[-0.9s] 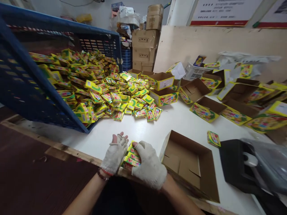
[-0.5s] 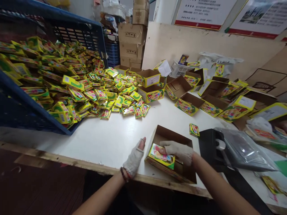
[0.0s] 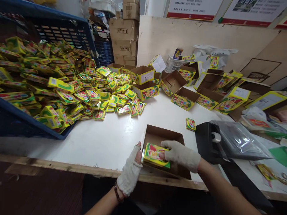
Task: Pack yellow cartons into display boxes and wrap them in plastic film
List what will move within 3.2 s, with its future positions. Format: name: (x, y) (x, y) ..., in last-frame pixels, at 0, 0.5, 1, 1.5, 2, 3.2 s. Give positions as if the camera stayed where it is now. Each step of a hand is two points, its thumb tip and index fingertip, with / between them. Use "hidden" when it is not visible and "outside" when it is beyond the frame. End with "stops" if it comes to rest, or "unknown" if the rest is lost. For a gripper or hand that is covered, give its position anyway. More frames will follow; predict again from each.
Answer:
stack of yellow cartons: (157, 155) (152, 156) (152, 154) (149, 154) (146, 155) (146, 155)
left hand: (139, 151)/(139, 142) (159, 175)/(153, 174) (156, 174)/(154, 174) (141, 154)/(143, 149) (122, 117)/(125, 112) (106, 121)/(103, 118)
right hand: (159, 155)/(162, 155) (152, 144)/(153, 145) (152, 139)/(149, 140) (157, 161)/(153, 158) (153, 160)/(148, 154) (148, 142)/(146, 141)

